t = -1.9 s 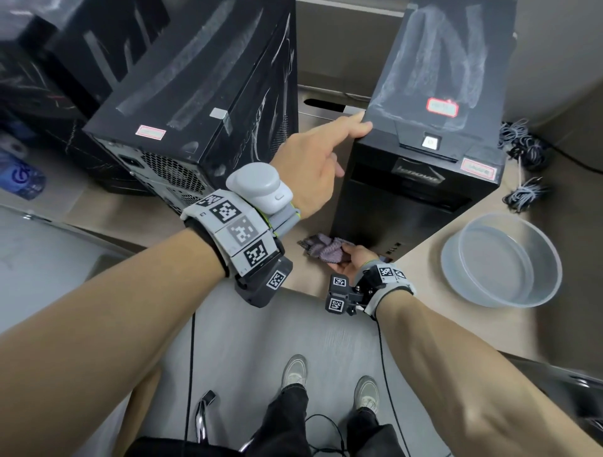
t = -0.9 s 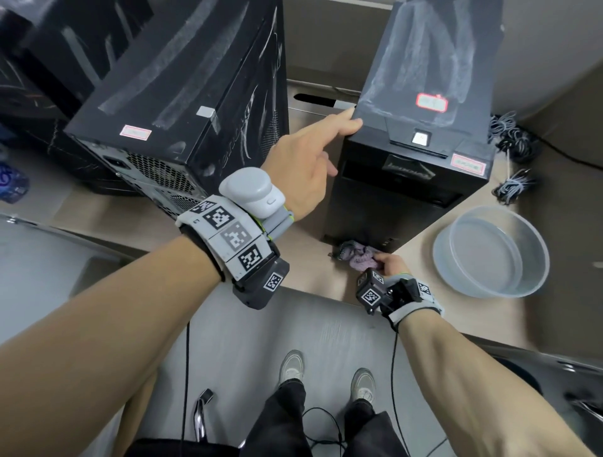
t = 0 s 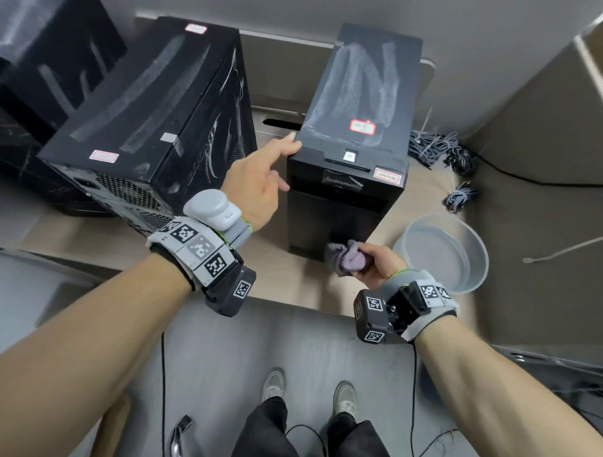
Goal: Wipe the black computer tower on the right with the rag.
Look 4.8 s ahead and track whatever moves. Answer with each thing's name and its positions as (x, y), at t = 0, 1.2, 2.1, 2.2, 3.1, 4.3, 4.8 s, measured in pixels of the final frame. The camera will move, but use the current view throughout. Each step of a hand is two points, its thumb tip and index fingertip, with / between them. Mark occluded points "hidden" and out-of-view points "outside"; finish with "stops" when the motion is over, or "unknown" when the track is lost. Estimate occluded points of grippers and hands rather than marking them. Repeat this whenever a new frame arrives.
purple-grey rag: (345, 257) (348, 229) (289, 205) (290, 216) (300, 260) (442, 168) (398, 146)
left hand: (269, 175)/(299, 147) (272, 174)/(299, 142) (256, 177)/(296, 142) (255, 179)/(296, 142) (253, 179)/(293, 144) (299, 166)/(289, 183) (326, 147)/(304, 172)
right hand: (355, 249)/(352, 245) (375, 209)/(367, 214) (296, 197)/(289, 201) (297, 209)/(291, 213) (316, 257)/(316, 254) (456, 164)/(449, 161) (407, 144)/(406, 146)

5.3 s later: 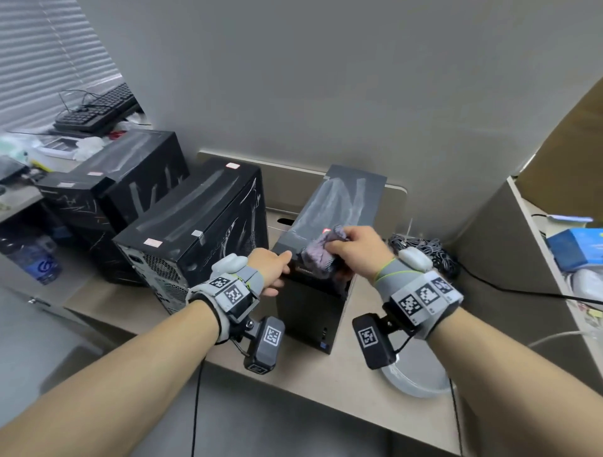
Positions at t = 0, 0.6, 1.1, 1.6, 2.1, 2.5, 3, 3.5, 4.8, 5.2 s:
purple-grey rag: (320, 251) (334, 241) (303, 257) (296, 227) (278, 218) (280, 245) (301, 223) (310, 217) (369, 202) (384, 199)
black computer tower with red-bordered sticker: (327, 247) (325, 249) (344, 261) (347, 268) stops
left hand: (289, 251)/(288, 271) (289, 249)/(279, 260) (265, 232)/(264, 252) (267, 234)/(253, 219) (264, 235)/(269, 227) (265, 237)/(266, 226) (264, 231)/(266, 224) (265, 232)/(265, 225) (269, 227)/(265, 229) (278, 227)/(271, 220)
right hand: (329, 250)/(329, 254) (342, 247)/(346, 251) (307, 259)/(311, 259) (307, 236)/(299, 229) (282, 229)/(282, 224) (302, 259)/(282, 257) (303, 250)/(301, 236) (321, 245)/(309, 226) (374, 222)/(366, 214) unknown

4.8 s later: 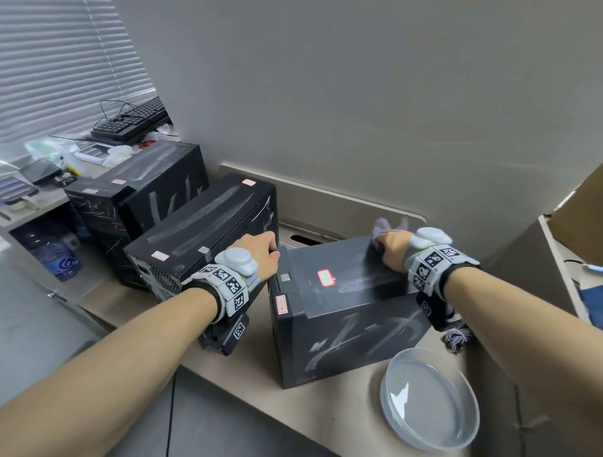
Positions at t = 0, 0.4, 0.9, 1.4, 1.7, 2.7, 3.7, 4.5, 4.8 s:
purple-grey rag: (383, 232) (399, 231) (421, 230) (361, 250) (329, 256) (304, 252) (343, 269) (389, 259) (437, 252)
left hand: (275, 251)/(270, 253) (284, 252)/(279, 243) (284, 251)/(277, 241) (285, 252)/(279, 244) (284, 252)/(279, 243) (283, 251)/(279, 244) (307, 276)/(266, 248) (297, 273)/(270, 247) (294, 272)/(268, 243)

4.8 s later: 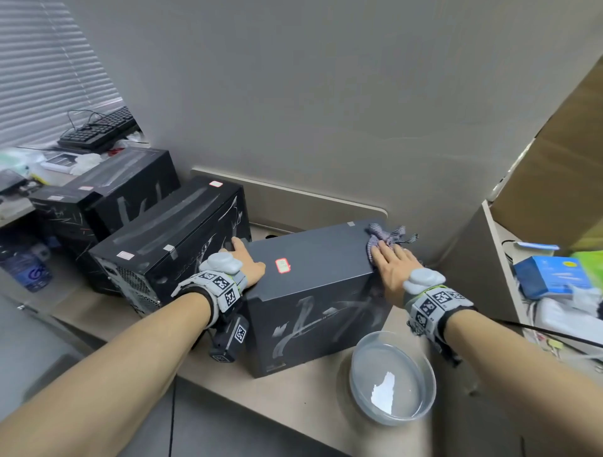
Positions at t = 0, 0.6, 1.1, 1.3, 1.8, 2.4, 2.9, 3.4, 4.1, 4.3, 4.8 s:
purple-grey rag: (384, 237) (377, 242) (367, 232) (367, 227) (370, 225) (365, 248) (393, 253) (337, 264) (319, 258) (339, 250) (311, 270)
right hand: (380, 287)/(373, 244) (382, 224)/(381, 221) (349, 260)/(358, 249) (345, 246)/(356, 232) (359, 240)/(373, 229) (343, 269)/(357, 260) (363, 268)/(383, 261) (346, 276)/(348, 268) (296, 285)/(303, 273) (332, 272)/(330, 271) (314, 279)/(317, 267)

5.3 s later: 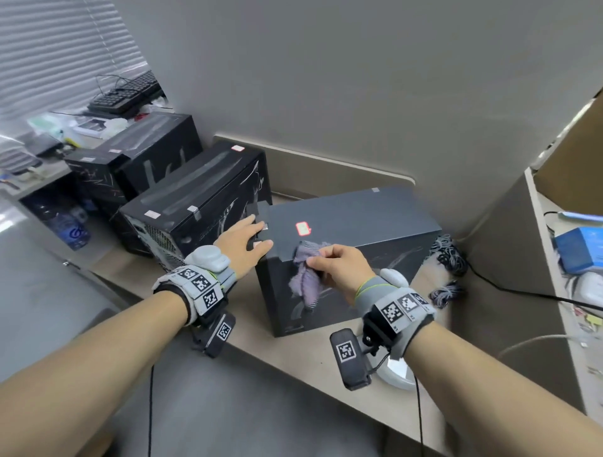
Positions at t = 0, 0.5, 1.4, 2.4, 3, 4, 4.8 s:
purple-grey rag: (307, 273) (258, 287) (283, 285) (343, 272) (294, 283) (261, 305) (265, 328)
left hand: (267, 241)/(261, 221) (264, 245)/(264, 224) (260, 245)/(264, 226) (268, 240)/(265, 228) (279, 249)/(264, 226) (277, 250)/(265, 225) (259, 243)/(264, 226)
right hand: (302, 268)/(318, 264) (262, 279)/(273, 293) (291, 285)/(284, 290) (338, 273)/(341, 278) (297, 280)/(300, 288) (270, 301)/(272, 308) (262, 325)/(264, 332)

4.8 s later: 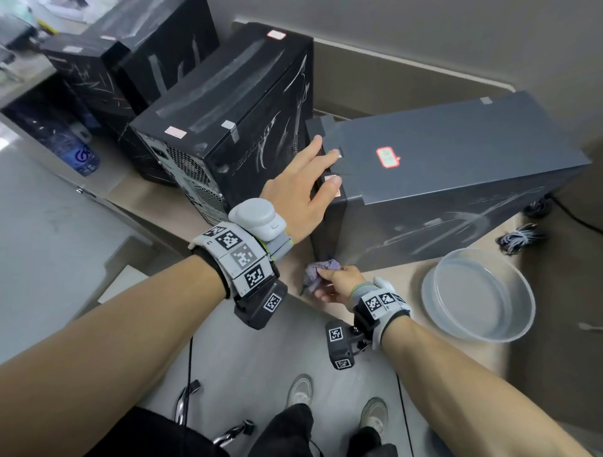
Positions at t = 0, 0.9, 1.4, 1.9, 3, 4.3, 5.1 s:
purple-grey rag: (318, 275) (335, 260) (338, 277) (353, 278) (375, 251) (572, 149) (441, 179)
black computer tower with red-bordered sticker: (433, 184) (433, 184) (433, 184) (433, 184) (433, 184) (418, 191) (368, 184)
left hand: (334, 178)/(338, 152) (335, 179)/(339, 153) (334, 179)/(340, 155) (332, 179)/(338, 154) (339, 174)/(336, 162) (351, 173)/(307, 169) (301, 163)/(268, 120)
right hand: (315, 272)/(318, 280) (343, 260)/(340, 264) (342, 271)/(343, 270) (364, 274)/(364, 268) (393, 246)/(389, 247) (545, 158)/(544, 159) (439, 178)/(442, 177)

